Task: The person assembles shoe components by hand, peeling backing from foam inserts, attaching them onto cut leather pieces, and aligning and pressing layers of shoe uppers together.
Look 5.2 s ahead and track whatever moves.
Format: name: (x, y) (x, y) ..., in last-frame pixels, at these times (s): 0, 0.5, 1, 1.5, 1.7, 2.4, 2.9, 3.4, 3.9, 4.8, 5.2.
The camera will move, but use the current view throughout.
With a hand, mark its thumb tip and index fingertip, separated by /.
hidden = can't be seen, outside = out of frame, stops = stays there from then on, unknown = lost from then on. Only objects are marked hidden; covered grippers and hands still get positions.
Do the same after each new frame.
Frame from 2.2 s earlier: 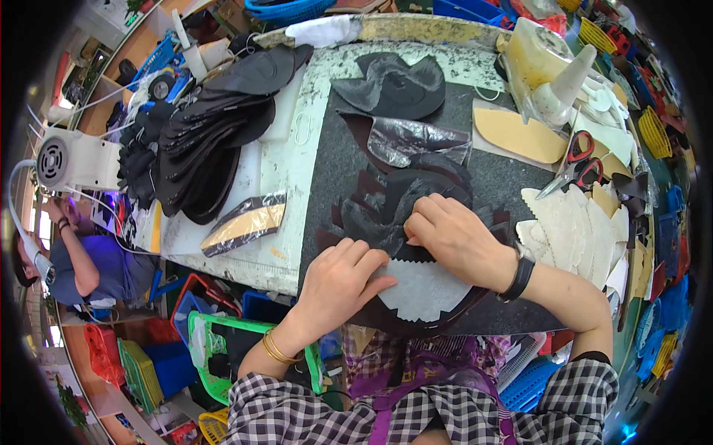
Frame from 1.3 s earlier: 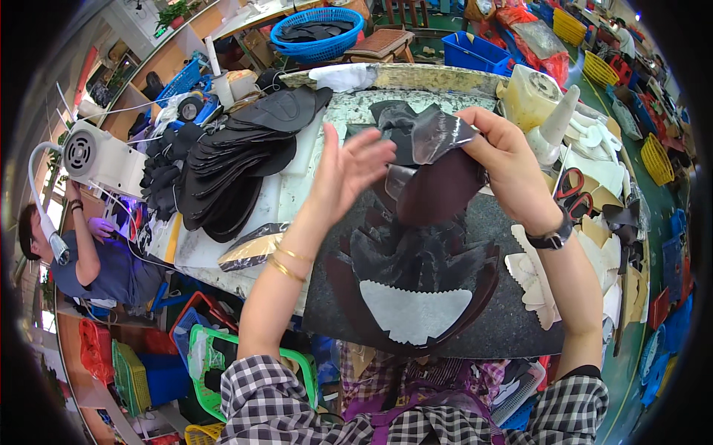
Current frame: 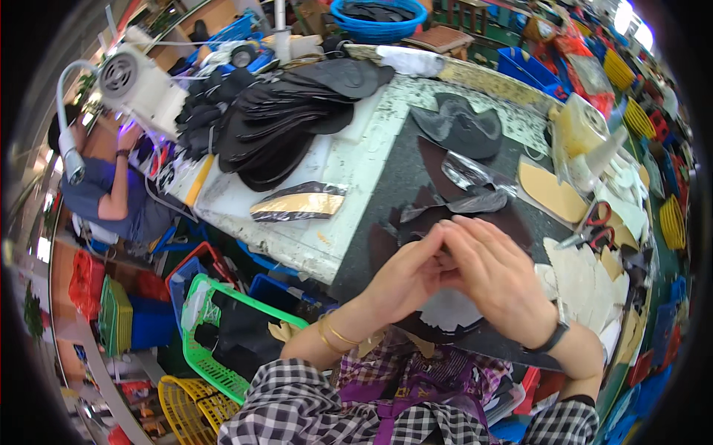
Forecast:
maroon fabric lining piece: (444, 260) (403, 272) (475, 268) (457, 268) (469, 284) (457, 303) (441, 313) (441, 307) (444, 287) (432, 280) (426, 279)
clear plastic backing film: hidden (417, 277) (386, 324) (367, 350) hidden hidden hidden hidden hidden hidden hidden
left hand: (434, 225)/(471, 244) (430, 301)/(434, 302) (471, 230)/(483, 236) (353, 318)/(358, 320) (393, 363)/(425, 350) (438, 269)/(476, 274) (407, 281)/(408, 272) (407, 263)/(401, 266) (411, 230)/(402, 239) (441, 325)/(452, 312) (452, 325)/(457, 317)
right hand: (457, 275)/(452, 243) (445, 363)/(435, 298) (470, 204)/(469, 210) (461, 227)/(461, 216) (469, 261)/(485, 253) (501, 292)/(501, 306) (499, 321)/(491, 309) (504, 305)/(501, 308) (493, 268)/(492, 276) (499, 276)/(500, 280) (504, 258)/(506, 269)

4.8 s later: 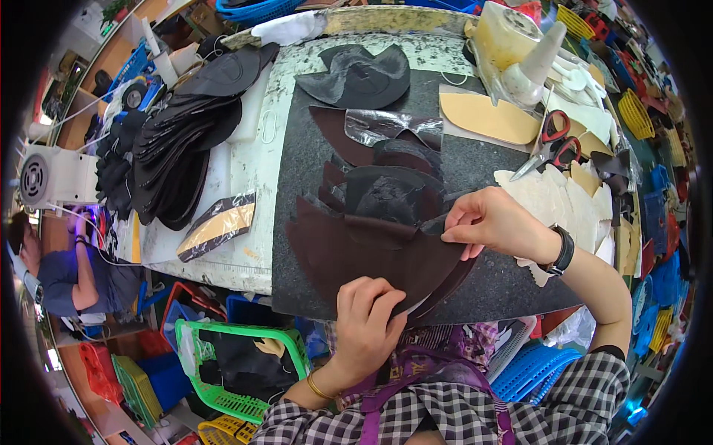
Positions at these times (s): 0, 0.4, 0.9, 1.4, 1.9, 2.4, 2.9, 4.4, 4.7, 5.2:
black glue-streaked leather upper: (356, 77) (356, 77) (356, 77) (372, 69) (121, 123) (231, 210) (364, 234) stops
white serrated foam insert: (537, 202) (537, 202) (537, 202) (537, 202) (537, 202) (537, 202) (537, 202) (541, 254) (502, 302) (424, 327)
left hand: (398, 308)/(402, 296) (410, 305)/(410, 299) (420, 341)/(411, 319) (388, 100)/(372, 72) (150, 230)/(130, 193) (246, 294)/(227, 273) (361, 311)/(375, 295) (509, 260)/(491, 266) (437, 328)/(429, 329) (401, 302)/(421, 298)
right hand: (447, 236)/(451, 238) (446, 215)/(453, 225) (436, 292)/(420, 276) (448, 238)/(446, 216) (532, 205)/(540, 189) (385, 208)/(406, 181) (441, 183)/(443, 172) (544, 247)/(554, 243) (488, 281)/(496, 269) (440, 292)/(425, 268)

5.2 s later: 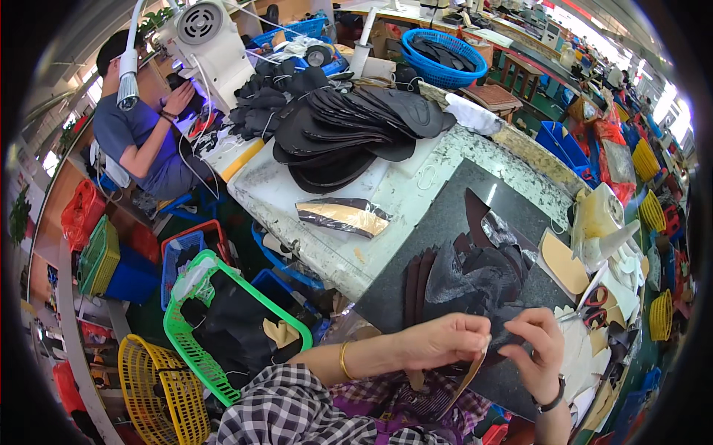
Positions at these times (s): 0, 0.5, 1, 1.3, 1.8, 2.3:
white serrated foam insert: (472, 373) (454, 266) (460, 396) (440, 372) (441, 352) (447, 338)
tan backing paper: (469, 377) (459, 265) (459, 391) (437, 355) (419, 373) hidden
left hand: (487, 341)/(497, 345) (375, 315)/(400, 300) (465, 382)/(459, 395) (432, 318)/(443, 327) (426, 328)/(413, 327) (435, 305)/(412, 307)
right hand: (501, 351)/(508, 328) (477, 426)/(473, 423) (497, 394)/(503, 362) (467, 417)/(462, 408) (489, 358)/(498, 358) (484, 349)/(498, 340)

